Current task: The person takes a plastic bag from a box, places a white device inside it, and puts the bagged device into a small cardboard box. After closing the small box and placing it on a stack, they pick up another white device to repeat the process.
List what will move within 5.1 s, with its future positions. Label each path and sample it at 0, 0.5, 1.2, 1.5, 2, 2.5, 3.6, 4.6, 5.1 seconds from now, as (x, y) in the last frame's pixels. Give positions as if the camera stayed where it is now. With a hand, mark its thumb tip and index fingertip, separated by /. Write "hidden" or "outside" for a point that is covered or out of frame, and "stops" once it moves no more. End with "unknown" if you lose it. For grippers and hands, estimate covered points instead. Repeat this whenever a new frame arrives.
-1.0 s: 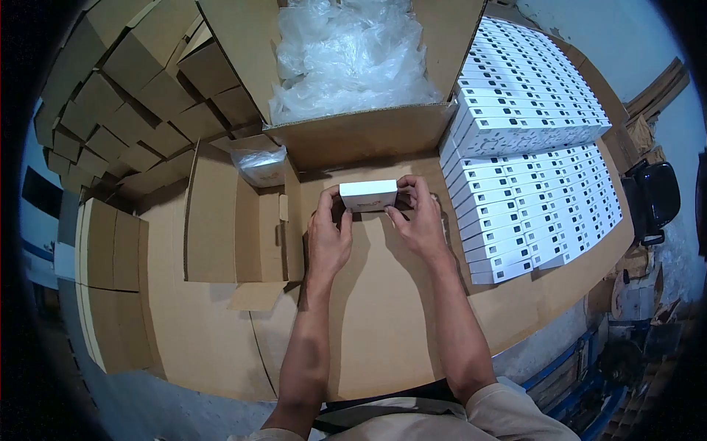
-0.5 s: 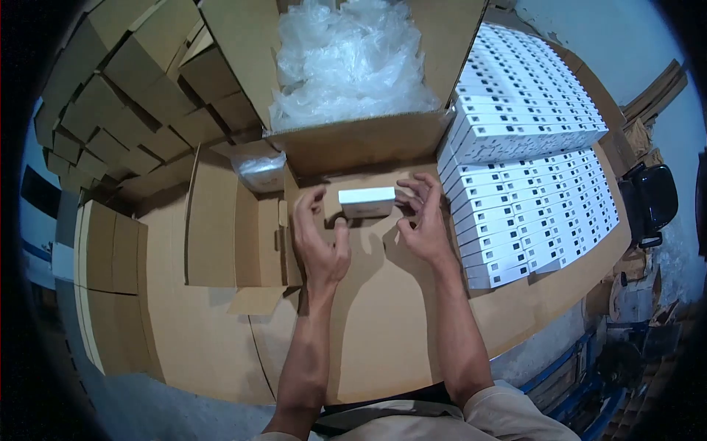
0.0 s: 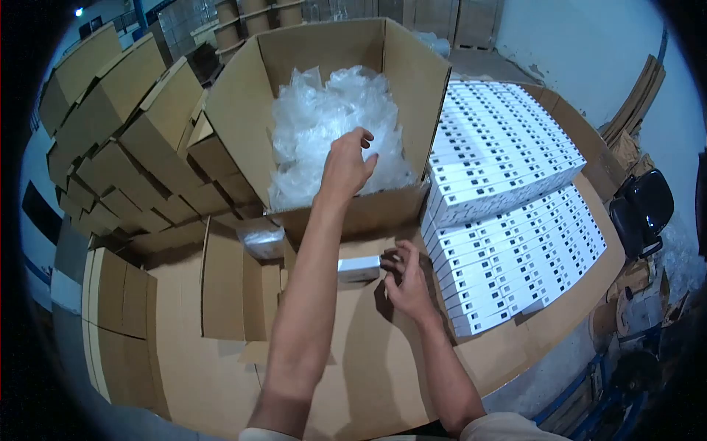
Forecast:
clear plastic bag: hidden hidden (366, 131) (358, 124) (346, 115) (316, 106) (368, 332) (356, 306) (388, 308)
left hand: (373, 153)/(367, 140) (377, 142)/(366, 126) (369, 129)/(365, 124) (367, 121)/(361, 122) (346, 111)/(344, 110) (323, 89)/(317, 96) (350, 312)/(343, 311) (326, 302)/(328, 301) (368, 317)/(364, 311)
right hand: (390, 274)/(399, 243) (390, 274)/(396, 245) (389, 274)/(396, 246) (388, 274)/(395, 245) (388, 274)/(394, 245) (389, 276)/(396, 249) (377, 315)/(379, 314) (385, 315)/(393, 324) (416, 292)/(414, 300)

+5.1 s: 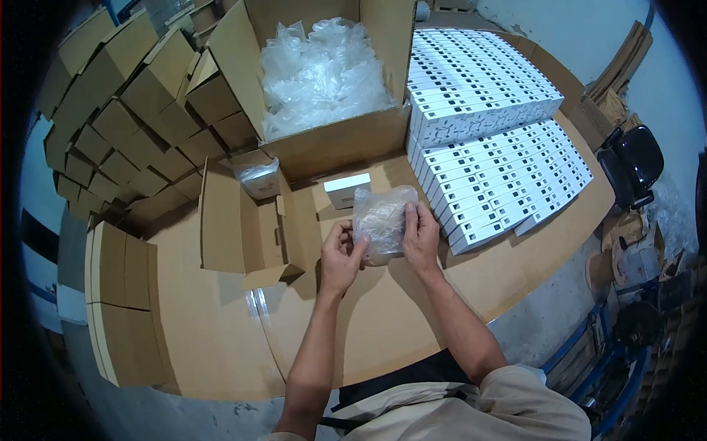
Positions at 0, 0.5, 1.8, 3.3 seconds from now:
clear plastic bag: (382, 224) (389, 221) (371, 245) (367, 250)
left hand: (364, 234)/(360, 230) (360, 241)/(356, 238) (338, 223)/(336, 218) (363, 235)/(353, 230)
right hand: (407, 204)/(407, 216) (422, 202)/(419, 212) (386, 215)/(380, 213) (381, 231)/(383, 224)

